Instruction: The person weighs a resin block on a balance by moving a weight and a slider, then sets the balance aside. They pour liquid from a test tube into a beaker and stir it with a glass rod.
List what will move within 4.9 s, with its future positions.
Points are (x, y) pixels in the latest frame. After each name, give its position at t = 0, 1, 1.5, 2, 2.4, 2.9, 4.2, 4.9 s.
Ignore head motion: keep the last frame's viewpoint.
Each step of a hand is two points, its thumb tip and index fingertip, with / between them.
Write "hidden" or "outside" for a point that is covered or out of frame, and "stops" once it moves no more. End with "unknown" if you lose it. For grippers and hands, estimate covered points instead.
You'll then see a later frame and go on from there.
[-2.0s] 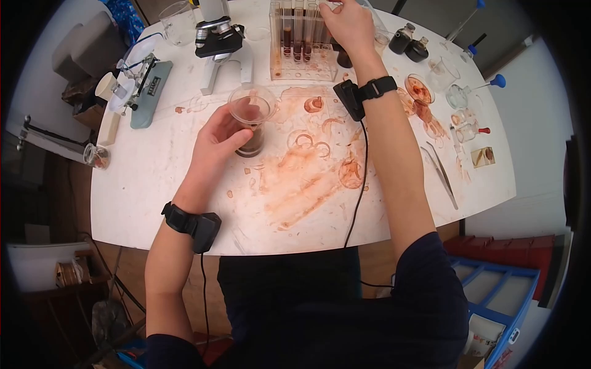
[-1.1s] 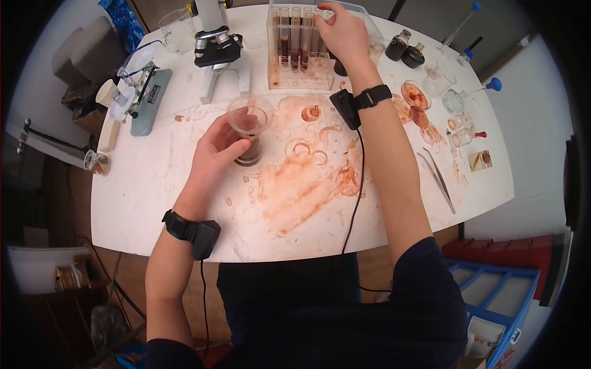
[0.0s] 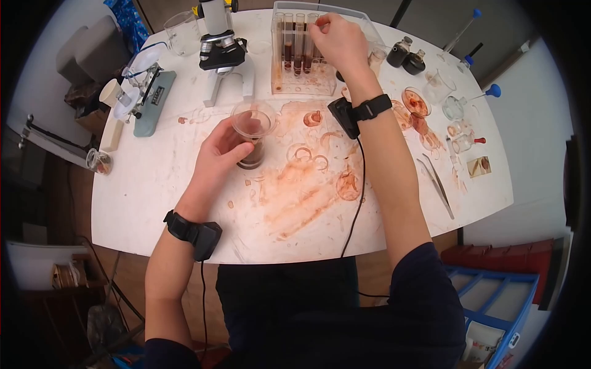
glass test tube: (319, 41) (259, 73) (258, 90) (258, 90) (258, 87) (279, 85) (265, 98) (286, 43)
glass flask with dark liquid: (249, 151) (240, 144) (237, 142) (237, 143) (237, 143) (241, 147) stops
clear funnel: (253, 121) (238, 109) (233, 107) (234, 107) (235, 107) (244, 113) (240, 111) (234, 111)
left hand: (251, 145)/(249, 115) (237, 131)/(233, 104) (234, 128)/(228, 102) (235, 128)/(228, 104) (235, 129)/(229, 103) (242, 134)/(236, 106) (241, 133)/(235, 105) (236, 131)/(230, 103)
right hand: (311, 27)/(321, 25) (253, 77)/(253, 65) (252, 95)/(246, 83) (249, 96)/(249, 85) (252, 94)/(244, 88) (273, 98)/(258, 99) (269, 99)/(257, 98) (294, 44)/(294, 30)

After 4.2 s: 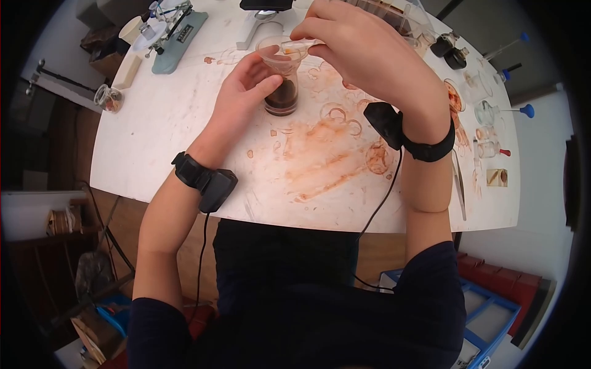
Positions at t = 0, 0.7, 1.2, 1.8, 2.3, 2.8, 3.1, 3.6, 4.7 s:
glass test tube: (323, 40) outside (373, 2) (371, 10) (368, 11) (365, 15) (366, 11) (372, 7) (384, 12)
right hand: (328, 42)/(314, 38) outside outside outside outside outside outside outside outside

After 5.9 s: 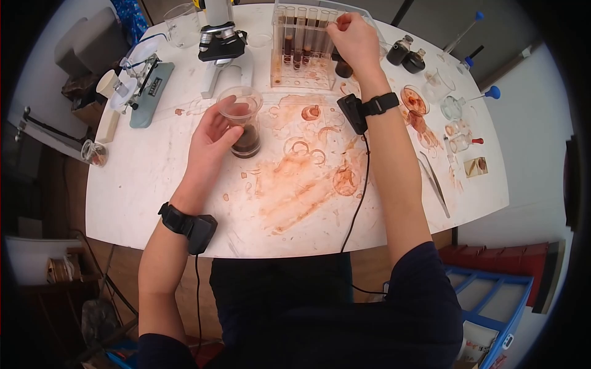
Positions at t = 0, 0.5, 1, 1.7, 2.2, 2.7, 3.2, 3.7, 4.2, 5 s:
right hand: (330, 24)/(342, 20) (327, 22)/(342, 23) (330, 18)/(341, 17) (319, 22)/(334, 18) (332, 15)/(345, 13) (326, 22)/(343, 18) (333, 22)/(347, 18) (319, 28)/(333, 24) (316, 38)/(326, 35) (282, 118)/(296, 89)

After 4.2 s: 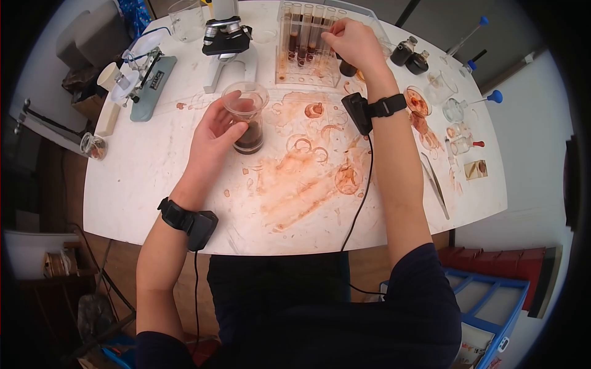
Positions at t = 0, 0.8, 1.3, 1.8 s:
glass flask with dark liquid: (248, 136) (248, 138) (252, 138) (296, 121)
clear funnel: (246, 101) (250, 105) (254, 110) (311, 96)
left hand: (244, 124)/(238, 93) (249, 129)/(242, 93) (255, 135)/(244, 95) (242, 139)/(242, 89)
right hand: (322, 35)/(332, 33) (288, 114)/(302, 86) (256, 153)/(257, 127) (290, 131)/(308, 115)

